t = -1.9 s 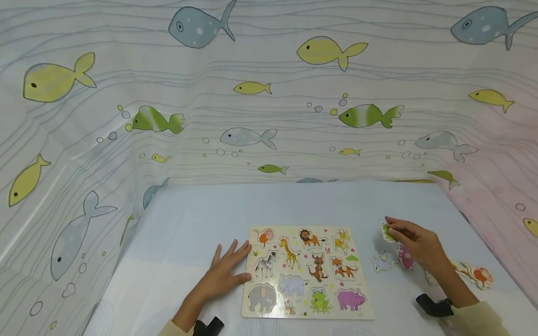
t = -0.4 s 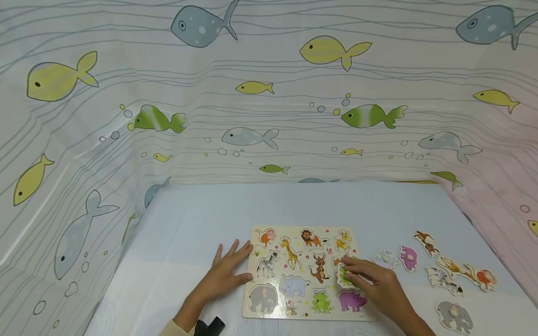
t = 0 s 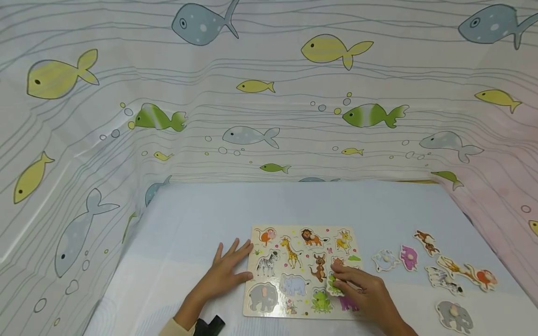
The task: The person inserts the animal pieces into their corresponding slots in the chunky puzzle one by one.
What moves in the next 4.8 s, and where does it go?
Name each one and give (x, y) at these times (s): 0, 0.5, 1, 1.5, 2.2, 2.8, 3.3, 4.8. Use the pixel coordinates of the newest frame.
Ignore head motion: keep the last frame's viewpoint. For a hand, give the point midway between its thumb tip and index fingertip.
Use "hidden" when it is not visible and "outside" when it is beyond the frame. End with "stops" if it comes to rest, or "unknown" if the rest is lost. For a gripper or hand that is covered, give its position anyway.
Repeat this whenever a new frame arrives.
green frog puzzle piece: (335, 285) (325, 296) (319, 300) stops
right hand: (330, 284) (319, 293) (313, 300) (312, 302) (312, 303) (314, 296) (356, 275) (499, 267)

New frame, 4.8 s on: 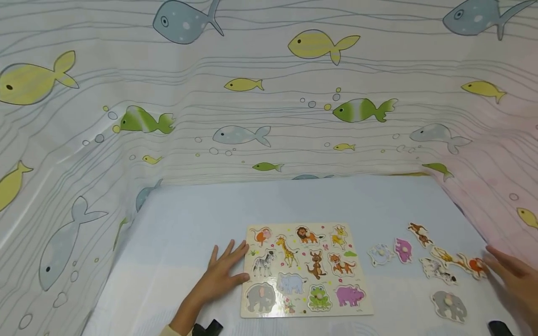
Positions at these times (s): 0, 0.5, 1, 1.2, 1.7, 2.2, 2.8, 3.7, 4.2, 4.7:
orange monkey puzzle piece: (476, 266) (476, 264) (476, 266) (478, 265) (478, 253) (444, 234) (366, 225) (296, 227) (272, 227) (257, 232)
right hand: (491, 255) (477, 259) (475, 256) (480, 257) (481, 249) (447, 229) (366, 222) (294, 224) (270, 227) (255, 232)

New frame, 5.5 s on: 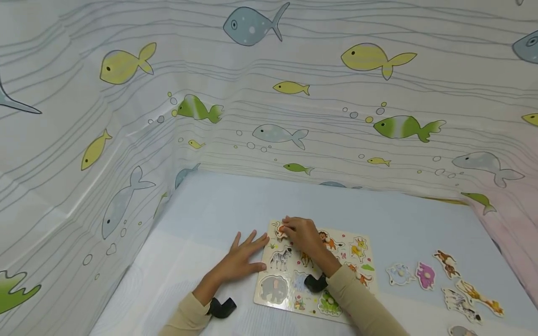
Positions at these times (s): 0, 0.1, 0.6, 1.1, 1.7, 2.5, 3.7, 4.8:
right hand: (276, 229) (276, 229) (275, 230) (275, 230) (274, 232) (274, 231) (273, 229) (398, 266)

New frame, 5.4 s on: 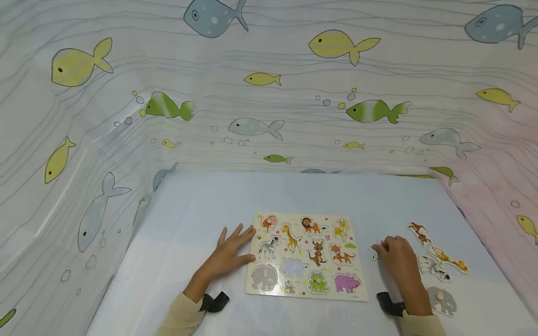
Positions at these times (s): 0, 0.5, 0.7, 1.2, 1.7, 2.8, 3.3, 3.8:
pale blue rhino puzzle piece: (377, 252) (369, 233) (347, 238) (310, 253) (290, 266) (288, 269) (294, 269) (294, 269)
right hand: (376, 252) (366, 232) (347, 238) (308, 256) (289, 265) (285, 271) (355, 238) (407, 242)

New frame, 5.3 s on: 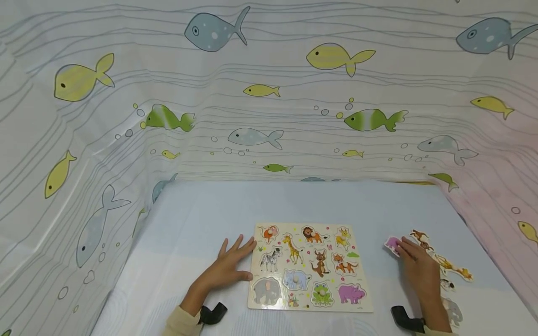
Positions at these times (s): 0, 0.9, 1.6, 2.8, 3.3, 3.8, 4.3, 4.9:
purple hippo puzzle piece: (395, 246) (354, 287) (349, 292) (353, 293) stops
striped zebra puzzle piece: (446, 285) (446, 285) (446, 285) (446, 285) (446, 285) (446, 285) (432, 272) (433, 273)
right hand: (396, 245) (352, 287) (345, 295) (392, 258) (440, 258) (445, 274) (438, 274) (440, 274)

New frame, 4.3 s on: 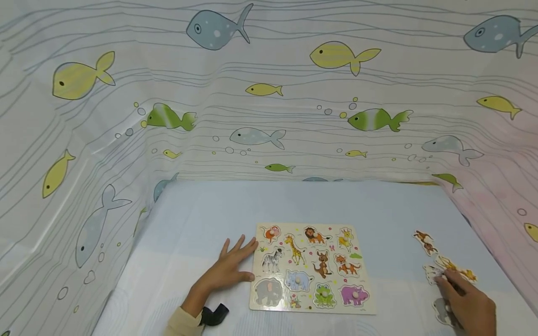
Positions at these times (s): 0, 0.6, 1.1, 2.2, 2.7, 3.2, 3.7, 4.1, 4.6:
striped zebra puzzle piece: (437, 275) (438, 276) (426, 271) (321, 245) (292, 247) (274, 253) (270, 261) stops
right hand: (442, 276) (445, 276) (429, 263) (316, 241) (289, 242) (271, 249) (265, 254) (264, 256) (263, 259)

